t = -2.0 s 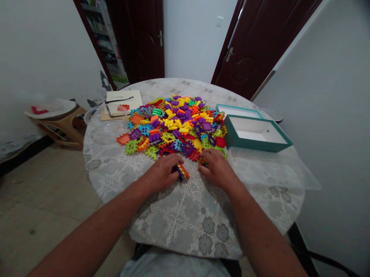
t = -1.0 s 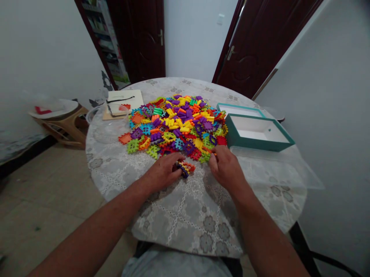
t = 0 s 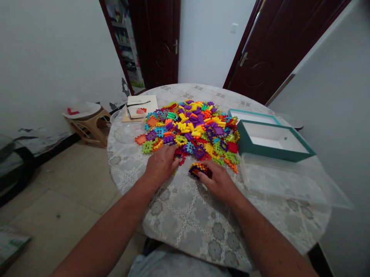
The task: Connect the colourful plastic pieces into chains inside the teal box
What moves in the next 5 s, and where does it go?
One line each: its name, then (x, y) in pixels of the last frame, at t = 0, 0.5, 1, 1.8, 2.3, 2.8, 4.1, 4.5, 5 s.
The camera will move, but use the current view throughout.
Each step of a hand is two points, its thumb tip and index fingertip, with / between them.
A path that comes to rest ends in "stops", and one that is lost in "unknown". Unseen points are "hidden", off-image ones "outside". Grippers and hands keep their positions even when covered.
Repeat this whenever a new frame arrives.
first stack of multicoloured square pieces: (198, 169) (197, 165) (200, 167) (199, 168) (265, 118) hidden hidden hidden hidden
left hand: (178, 158)/(179, 148) (189, 163)/(193, 161) (189, 165)/(197, 158) (192, 168)/(199, 156) (190, 165)/(196, 157) (189, 165)/(196, 159) (158, 159)/(159, 150) (160, 165)/(151, 144) (180, 155)/(184, 136)
right hand: (200, 173)/(196, 167) (202, 173)/(197, 161) (205, 176)/(198, 161) (200, 175)/(198, 166) (256, 124)/(263, 120) (234, 128)/(238, 131) (256, 118)/(254, 120) (209, 166)/(204, 157) (195, 176)/(189, 164)

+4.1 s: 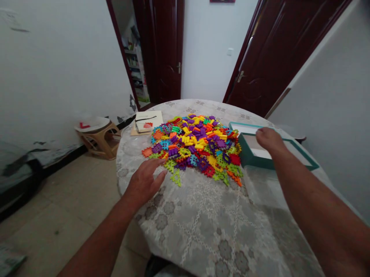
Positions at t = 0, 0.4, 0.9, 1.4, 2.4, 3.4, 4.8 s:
second stack of multicoloured square pieces: hidden hidden hidden hidden (202, 169) (213, 166) (211, 185)
left hand: (165, 171)/(166, 162) (166, 177)/(158, 156) (185, 167)/(188, 149) (186, 157)/(198, 146) (199, 164)/(205, 148) (205, 161)/(205, 150) (204, 191)/(211, 184)
right hand: (257, 131)/(254, 133) (214, 179)/(208, 169) (200, 188)/(194, 177) (205, 185)/(197, 173) (209, 175)/(207, 164) (222, 169)/(220, 165) (215, 179)/(210, 174)

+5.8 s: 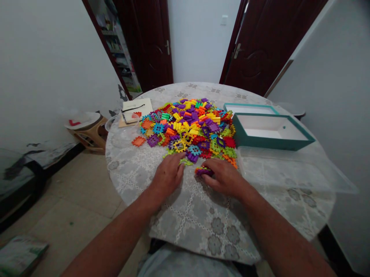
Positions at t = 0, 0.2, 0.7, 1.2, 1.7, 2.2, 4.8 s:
second stack of multicoloured square pieces: (203, 172) (203, 175) (200, 174) (203, 171) (205, 170) (202, 168) (248, 123)
left hand: (183, 167)/(188, 155) (182, 169)/(184, 160) (191, 161)/(191, 154) (195, 154)/(194, 151) (190, 166)/(193, 166) (193, 171)/(204, 165) (190, 171)/(197, 162)
right hand: (203, 176)/(204, 174) (204, 177)/(205, 176) (201, 178)/(197, 170) (203, 175)/(197, 163) (205, 175)/(204, 171) (209, 175)/(204, 165) (240, 118)/(240, 124)

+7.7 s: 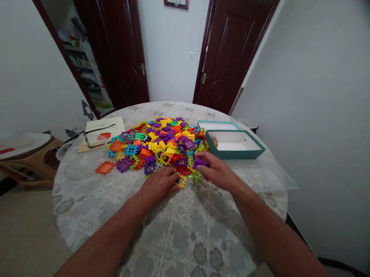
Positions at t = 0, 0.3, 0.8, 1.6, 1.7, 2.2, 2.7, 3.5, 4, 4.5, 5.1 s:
small purple ridged piece: (199, 162) (216, 122) (213, 129) stops
yellow square frame piece: (181, 182) (180, 179) (178, 175) (189, 175) (187, 178) (187, 178) (188, 177) (185, 184) (185, 185) stops
purple triangular piece: hidden (172, 189) (172, 189) (175, 192) (175, 192) (181, 192) (181, 184) (171, 182) (168, 178) (173, 187) (173, 187)
left hand: (178, 186)/(179, 180) (176, 178)/(173, 181) (174, 172)/(176, 175) (172, 197)/(174, 187) (173, 197)/(173, 187) (174, 194)/(174, 192) (173, 188)/(176, 187) (167, 179)/(169, 181) (161, 177)/(165, 177) (166, 205)/(162, 189) (164, 201)/(167, 194)
right hand: (197, 167)/(194, 160) (214, 126)/(214, 122) (185, 168)/(180, 163) (191, 173)/(187, 172) (190, 175)/(185, 174) (190, 174)/(186, 175) (191, 173)/(187, 174) (187, 181)/(184, 181) (186, 183)/(182, 182) (188, 185)/(184, 186) (187, 183)/(187, 188)

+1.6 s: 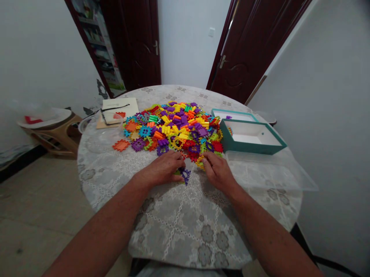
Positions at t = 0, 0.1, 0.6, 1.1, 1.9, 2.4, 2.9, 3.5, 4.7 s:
yellow square frame piece: (201, 162) (199, 164) (198, 164) (200, 163) (196, 169) (196, 171) (196, 173) (196, 172) (177, 185)
purple triangular piece: (186, 175) (186, 175) (192, 176) (192, 169) (183, 166) (180, 161) (184, 170) (184, 170) hidden
left hand: (182, 179)/(184, 171) (183, 179)/(184, 171) (184, 177)/(185, 175) (184, 171)/(186, 171) (179, 163)/(180, 164) (173, 160)/(177, 160) (176, 185)/(173, 171) (174, 182)/(178, 176) (177, 185)/(179, 184)
right hand: (204, 160)/(199, 158) (202, 161)/(197, 159) (202, 161)/(198, 161) (203, 160)/(198, 160) (199, 166)/(195, 166) (198, 168)/(193, 167) (199, 170)/(195, 171) (198, 169)/(197, 173) (181, 183)/(181, 183)

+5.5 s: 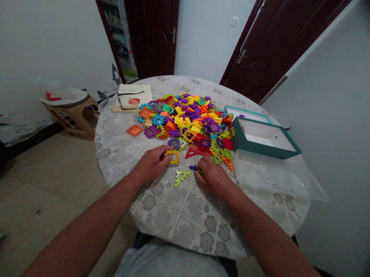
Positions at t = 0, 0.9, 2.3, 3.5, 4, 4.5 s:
purple triangular piece: (195, 168) (240, 167) hidden hidden hidden hidden
clear round plastic bowl: (108, 105) (108, 105) (184, 135) (285, 166) (319, 176) (304, 174)
left hand: (172, 157)/(174, 150) (172, 156)/(173, 151) (178, 155)/(175, 152) (184, 170)/(190, 158) (179, 171)/(181, 164) (175, 164)/(175, 157)
right hand: (197, 173)/(198, 172) (243, 154)/(243, 153) (256, 155)/(253, 154) (306, 185)/(298, 182) (305, 183)/(305, 179) (271, 186)/(266, 180)

